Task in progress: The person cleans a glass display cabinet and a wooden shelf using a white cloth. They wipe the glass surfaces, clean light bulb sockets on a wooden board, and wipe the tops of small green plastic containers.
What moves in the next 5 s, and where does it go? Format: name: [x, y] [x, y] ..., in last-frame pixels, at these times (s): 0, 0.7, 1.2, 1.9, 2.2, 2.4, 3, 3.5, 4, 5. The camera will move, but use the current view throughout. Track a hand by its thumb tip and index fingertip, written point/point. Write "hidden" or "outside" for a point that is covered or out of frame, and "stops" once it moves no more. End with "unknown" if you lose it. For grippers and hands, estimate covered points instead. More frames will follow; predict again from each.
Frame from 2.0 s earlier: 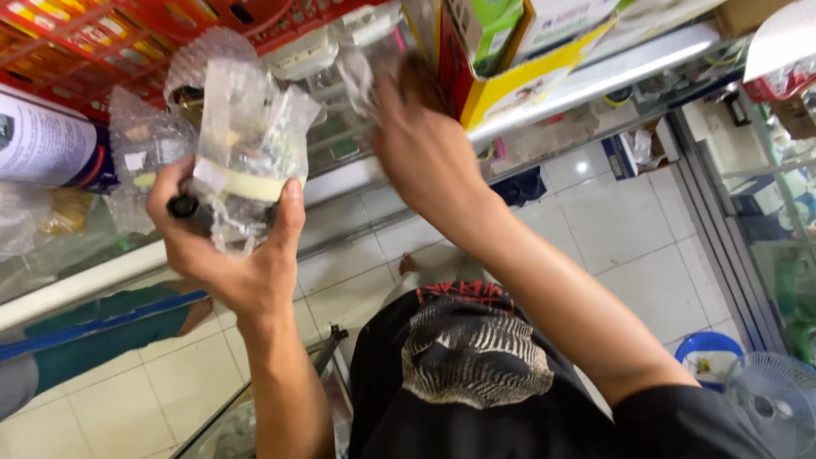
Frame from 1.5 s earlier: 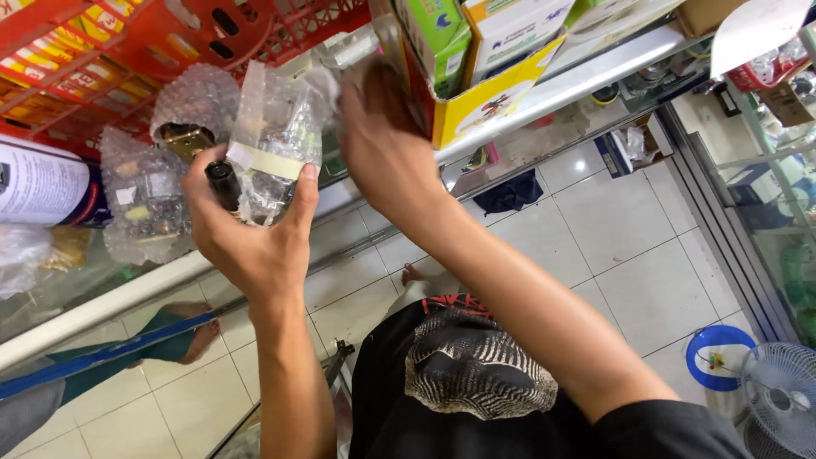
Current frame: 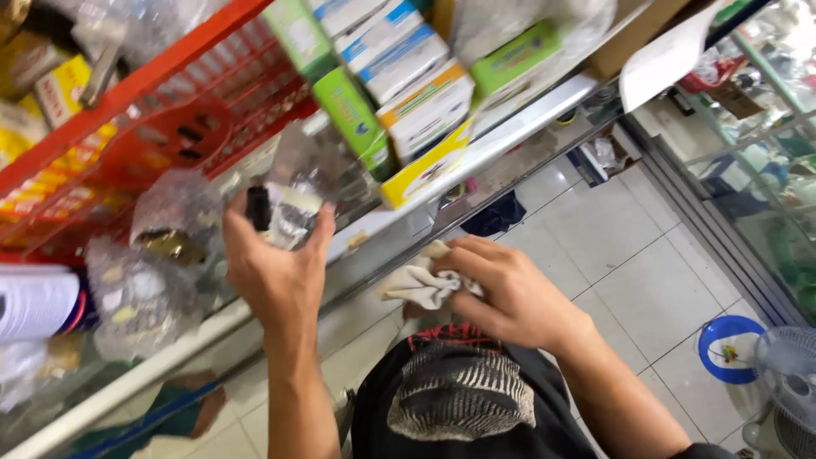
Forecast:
white cloth: [423, 280] [617, 162] [786, 78] outside outside outside outside outside outside outside
black-capped white marker: [260, 209] [320, 254] [648, 215] outside outside outside outside outside outside [795, 165]
bubble-wrapped part with tape band: [303, 185] [324, 219] hidden hidden hidden hidden hidden hidden hidden hidden
metal tray of green plastic cases: hidden hidden outside outside outside outside outside outside outside [799, 115]
left hand: [323, 212]/[248, 192] [351, 218]/[300, 238] [659, 198]/[638, 200] outside outside outside outside outside outside outside/[733, 138]
right hand: [451, 293]/[430, 281] [652, 175]/[627, 163] [807, 52]/[779, 87] outside outside outside outside outside outside outside

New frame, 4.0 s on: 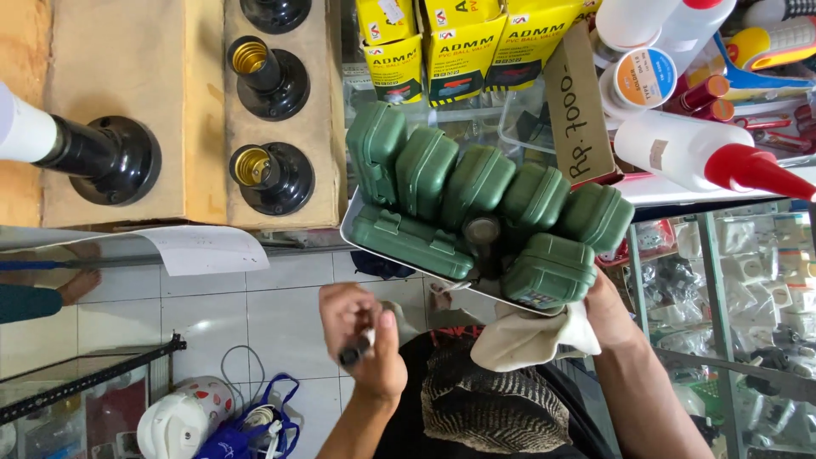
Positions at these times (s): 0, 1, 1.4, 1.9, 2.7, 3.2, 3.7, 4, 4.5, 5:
white cloth: [533, 337] [585, 309] [381, 144] [393, 151] [447, 151] [448, 157] [492, 143] [466, 167] [381, 158] [436, 174]
black-capped white marker: [363, 342] [366, 417] [355, 423] [336, 421] [337, 415] [336, 416] [339, 409] [339, 412] [324, 408] [335, 402]
metal tray of green plastic cases: [482, 214] [450, 370] [437, 370] [420, 371] [427, 374] [426, 375] [430, 369] [431, 370] [408, 359] [419, 357]
left hand: [394, 314]/[385, 297] [403, 402]/[382, 351] [387, 407]/[368, 365] [369, 406]/[344, 360] [372, 404]/[346, 356] [371, 403]/[348, 360] [375, 398]/[351, 349] [375, 398]/[350, 345] [358, 396]/[336, 345] [368, 388]/[351, 342]
right hand: [568, 271]/[523, 256] [619, 334]/[583, 271] [367, 192]/[365, 147] [397, 181]/[404, 162] [449, 176]/[463, 165] [446, 179]/[452, 148] [487, 182]/[479, 154] [461, 199]/[454, 173] [397, 169]/[403, 140] [453, 162]/[446, 107]

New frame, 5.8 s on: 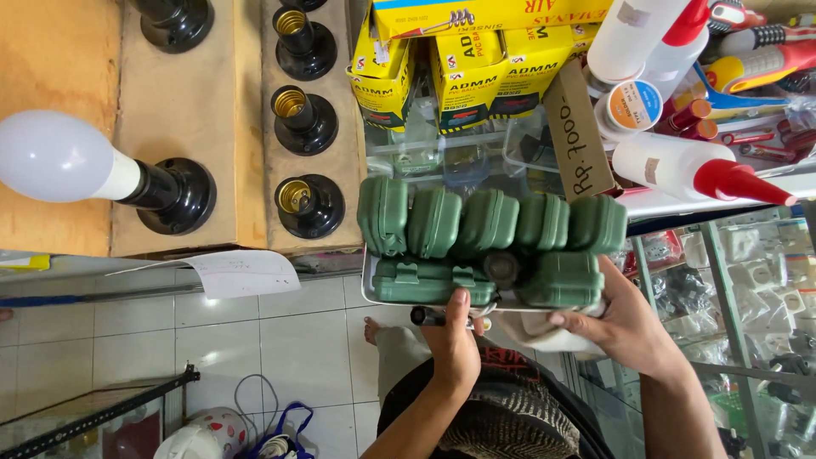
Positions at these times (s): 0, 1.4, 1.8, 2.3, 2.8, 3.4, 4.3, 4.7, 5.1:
white cloth: [551, 331] [516, 265] [489, 269] [338, 318] [246, 410] [196, 409] [45, 286] [4, 316] outside
black-capped white marker: [439, 317] [419, 300] [407, 304] [303, 359] [163, 381] [124, 341] outside outside outside
metal tray of green plastic cases: [488, 246] [477, 151] [477, 151] [477, 151] [477, 151] [477, 151] hidden hidden hidden
left hand: [465, 293]/[464, 321] [425, 261]/[401, 254] [408, 276]/[415, 264] [289, 330]/[305, 316] [145, 369]/[168, 341] [126, 370]/[162, 340] outside outside outside
right hand: [560, 326]/[552, 267] [531, 249]/[543, 236] [498, 254]/[508, 226] [359, 322]/[361, 293] [247, 398]/[265, 383] [174, 396]/[193, 369] [70, 294]/[47, 297] [20, 338]/[27, 317] [16, 306]/outside

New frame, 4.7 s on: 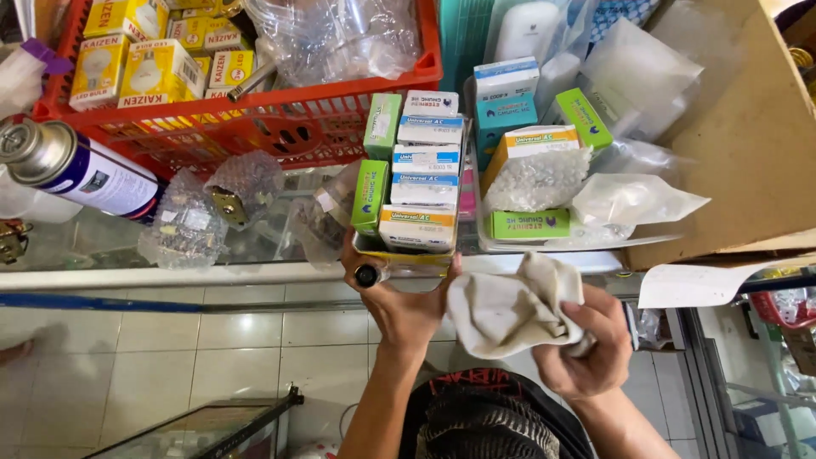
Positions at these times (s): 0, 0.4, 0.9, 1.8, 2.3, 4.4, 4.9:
white cloth: [515, 309] [464, 294] [430, 280] [459, 291] [406, 254] [457, 289] [448, 203]
black-capped white marker: [370, 274] [307, 334] [224, 335] [165, 405] [207, 374] hidden hidden
yellow carton of boxed remotes: [411, 179] [382, 239] [341, 256] [312, 365] [358, 350] hidden hidden
left hand: [457, 259]/[360, 244] [398, 322]/[333, 308] [367, 324]/[294, 307] [384, 373]/[351, 353] [362, 365]/[332, 344] unknown
right hand: [538, 331]/[576, 310] [495, 301]/[507, 281] [452, 280]/[461, 257] [462, 301]/[466, 270] [444, 298]/[422, 279] [439, 281]/[430, 270] [438, 187]/[427, 183]

